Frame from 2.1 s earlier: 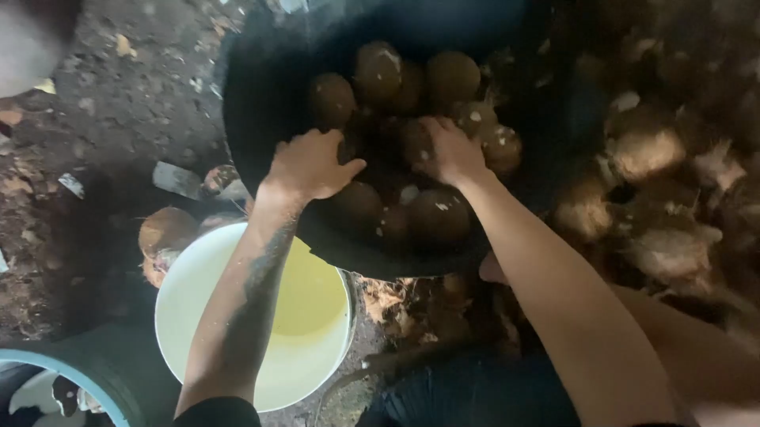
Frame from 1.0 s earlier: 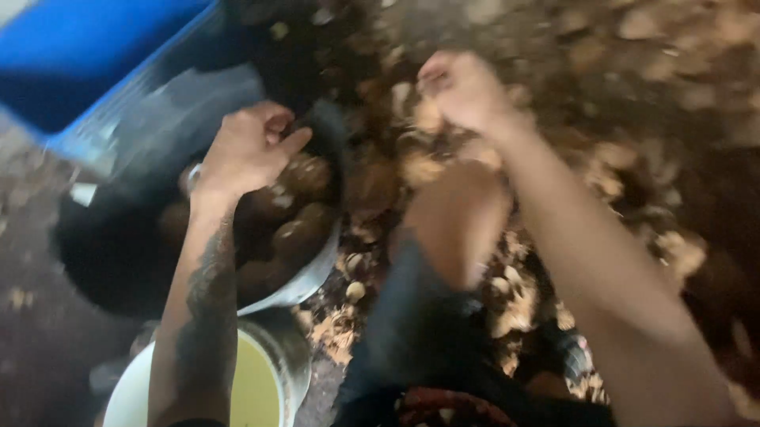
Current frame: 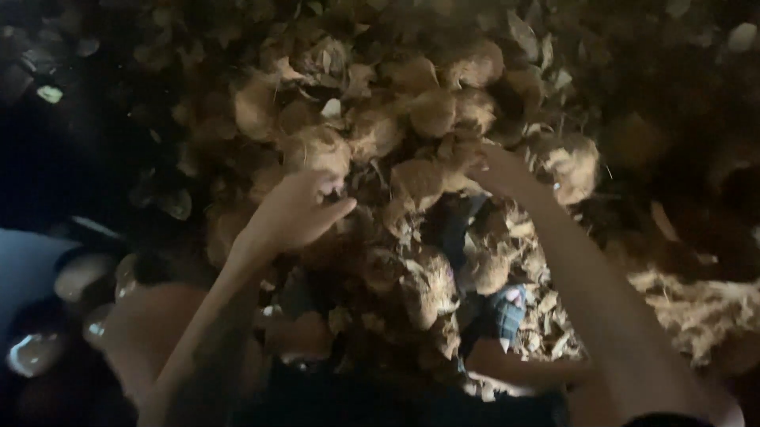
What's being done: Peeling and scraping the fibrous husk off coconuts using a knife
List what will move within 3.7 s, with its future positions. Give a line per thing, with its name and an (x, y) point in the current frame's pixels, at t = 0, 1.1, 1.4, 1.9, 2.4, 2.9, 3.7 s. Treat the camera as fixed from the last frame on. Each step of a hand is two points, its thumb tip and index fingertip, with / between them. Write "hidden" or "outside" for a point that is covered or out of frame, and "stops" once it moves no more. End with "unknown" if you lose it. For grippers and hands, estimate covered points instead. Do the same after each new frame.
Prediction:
brown coconut: (425, 181) (449, 205) (463, 298) (425, 298) (440, 279) (441, 268) (440, 298)
pale tuft of coconut husk: hidden (488, 156) (505, 249) hidden hidden hidden (430, 277)
left hand: (356, 205)/(337, 186) (422, 258)/(397, 173) (463, 357)/(460, 243) (432, 346)/(426, 244) (452, 313)/(438, 227) (463, 298)/(436, 219) (456, 313)/(470, 268)
right hand: (465, 174)/(468, 154) (446, 208)/(480, 164) (450, 313)/(494, 245) (443, 281)/(439, 274) (462, 242)/(462, 247) (475, 252)/(475, 256) (463, 281)/(456, 271)

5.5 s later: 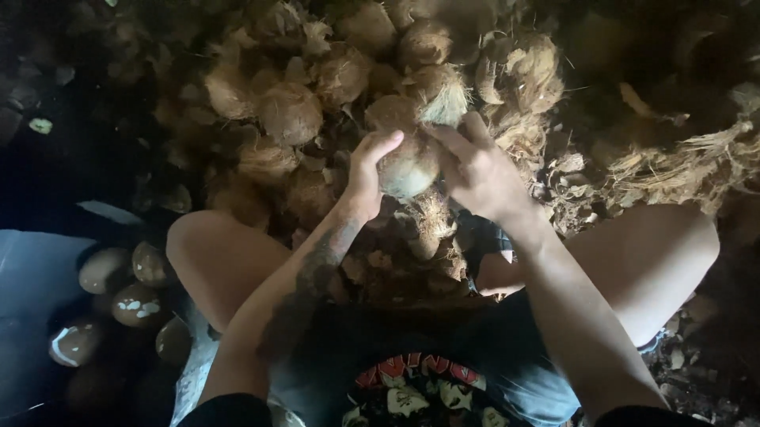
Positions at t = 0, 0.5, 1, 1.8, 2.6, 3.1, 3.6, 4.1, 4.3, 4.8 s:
brown coconut: (406, 165) (409, 171) (417, 183) (412, 181) (379, 149) (395, 168) (404, 193) (402, 166) (402, 150) (402, 173)
pale tuft of coconut husk: (444, 104) (445, 100) (429, 102) (462, 84) (490, 81) (538, 62) (477, 79) (437, 134) (447, 124) (434, 101)
left hand: (404, 140)/(398, 143) (407, 142)/(410, 144) (415, 162)/(418, 140) (414, 182)/(422, 145) (330, 125)/(373, 111) (356, 141)/(386, 127) (385, 191)/(411, 108) (433, 179)/(355, 90) (434, 166)/(346, 97) (425, 203)/(360, 80)
right hand: (451, 153)/(425, 132) (437, 133)/(437, 135) (434, 156)/(435, 140) (462, 133)/(450, 131) (463, 140)/(460, 123) (502, 106)/(486, 107) (481, 103)/(465, 121) (443, 151)/(422, 149) (443, 139)/(424, 134) (421, 145)/(425, 132)

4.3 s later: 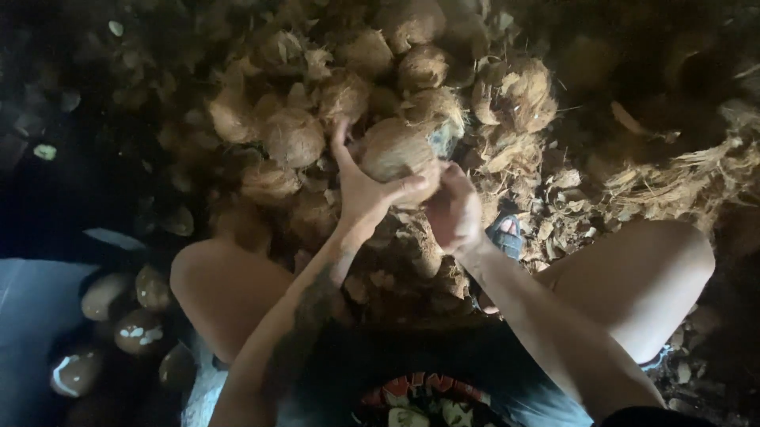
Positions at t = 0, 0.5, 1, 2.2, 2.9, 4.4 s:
brown coconut: (400, 166) (401, 188) (407, 184) (381, 165) (389, 168) (381, 179)
pale tuft of coconut husk: (443, 140) (430, 118) (431, 115) (422, 126) (468, 95) hidden
left hand: (432, 181)/(345, 116) (424, 217)/(359, 100) (427, 221)/(389, 122) (375, 133)/(372, 133) (373, 132)/(370, 150) (367, 140)/(367, 149)
right hand: (440, 155)/(421, 150) (418, 161)/(422, 148) (422, 167)/(420, 154) (424, 162)/(413, 156) (457, 137)/(453, 133) (573, 179)/(587, 175)

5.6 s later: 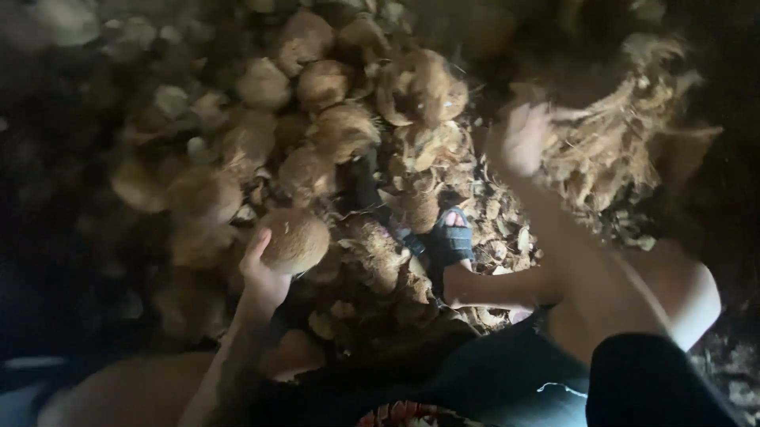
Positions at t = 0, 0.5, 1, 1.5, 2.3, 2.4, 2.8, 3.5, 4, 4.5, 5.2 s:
brown coconut: (292, 241) (275, 247) (273, 266) (293, 257) (300, 256) (301, 256) (311, 260) (314, 253) stops
large dark knife: hidden (376, 184) (373, 236) (364, 257) (363, 270) (360, 270) (352, 272) (360, 272) (360, 269) (359, 272) (356, 258)
left hand: (261, 233)/(271, 218) (239, 245)/(255, 223) (296, 284)/(236, 247) (261, 251)/(286, 242) (267, 241)/(290, 231) (271, 240)/(291, 229) (282, 242)/(298, 232) (282, 239)/(299, 229) (292, 237)/(301, 230) (298, 234)/(303, 229) (291, 233)/(301, 223)
right hand: (486, 130)/(504, 104) (387, 218)/(392, 218) (371, 291)/(373, 288) (371, 312)/(366, 306) (374, 307)/(379, 312) (376, 317)/(374, 320) (372, 317)/(373, 325) (378, 313)/(374, 313) (377, 313)/(374, 307) (376, 317)/(376, 289) (372, 300)/(376, 292)

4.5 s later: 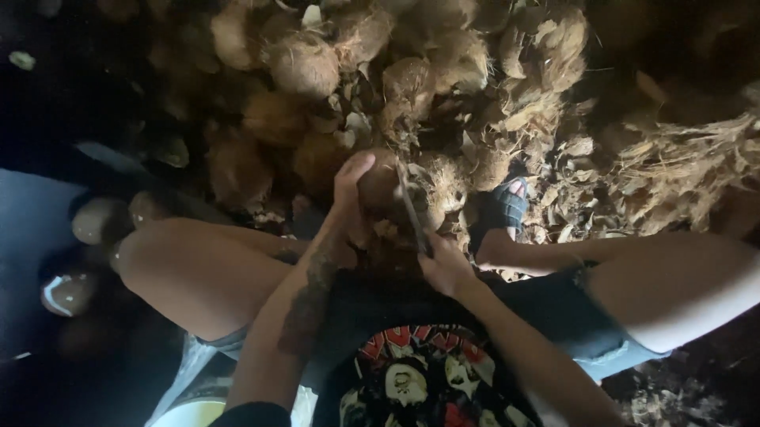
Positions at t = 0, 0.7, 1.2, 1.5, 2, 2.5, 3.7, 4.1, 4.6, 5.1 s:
large dark knife: (411, 211) (415, 196) (403, 207) (418, 190) (456, 226) (429, 204) (428, 200) (422, 208) (463, 214) (445, 197)
left hand: (372, 150)/(373, 149) (371, 144)/(375, 141) (358, 145)/(370, 148) (338, 143)/(369, 144) (351, 142)/(365, 150) (351, 142)/(377, 141) (342, 141)/(364, 152) (353, 149)/(370, 152) stops
right hand: (414, 257)/(419, 234) (418, 240)/(420, 235) (416, 256)/(415, 236) (425, 233)/(425, 229) (434, 259)/(424, 249) (431, 248)/(422, 247) (431, 237)/(424, 230) (424, 246)/(421, 243) (439, 266)/(426, 259) (440, 250)/(428, 243)

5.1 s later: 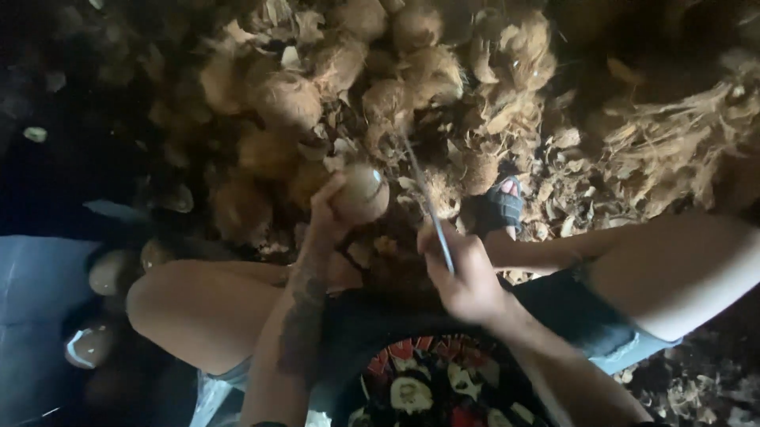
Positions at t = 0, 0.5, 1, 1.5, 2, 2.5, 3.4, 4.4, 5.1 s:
large dark knife: (429, 204) (412, 203) (410, 222) (430, 235) (410, 232) (418, 198) (445, 245) (426, 199) (406, 208)
left hand: (337, 173)/(353, 170) (348, 179)/(368, 170) (346, 176)/(366, 164) (352, 179)/(361, 170) (348, 171)/(364, 172) (333, 169)/(353, 167) (351, 177)/(350, 168) (355, 176)/(365, 169) (355, 183)/(358, 168)
right hand: (432, 256)/(418, 251) (415, 249)/(418, 247) (418, 254)/(421, 251) (422, 259)/(418, 251) (426, 278)/(406, 272) (433, 244)/(422, 235) (419, 261)/(413, 248) (428, 246)/(419, 245) (418, 262)/(404, 259)

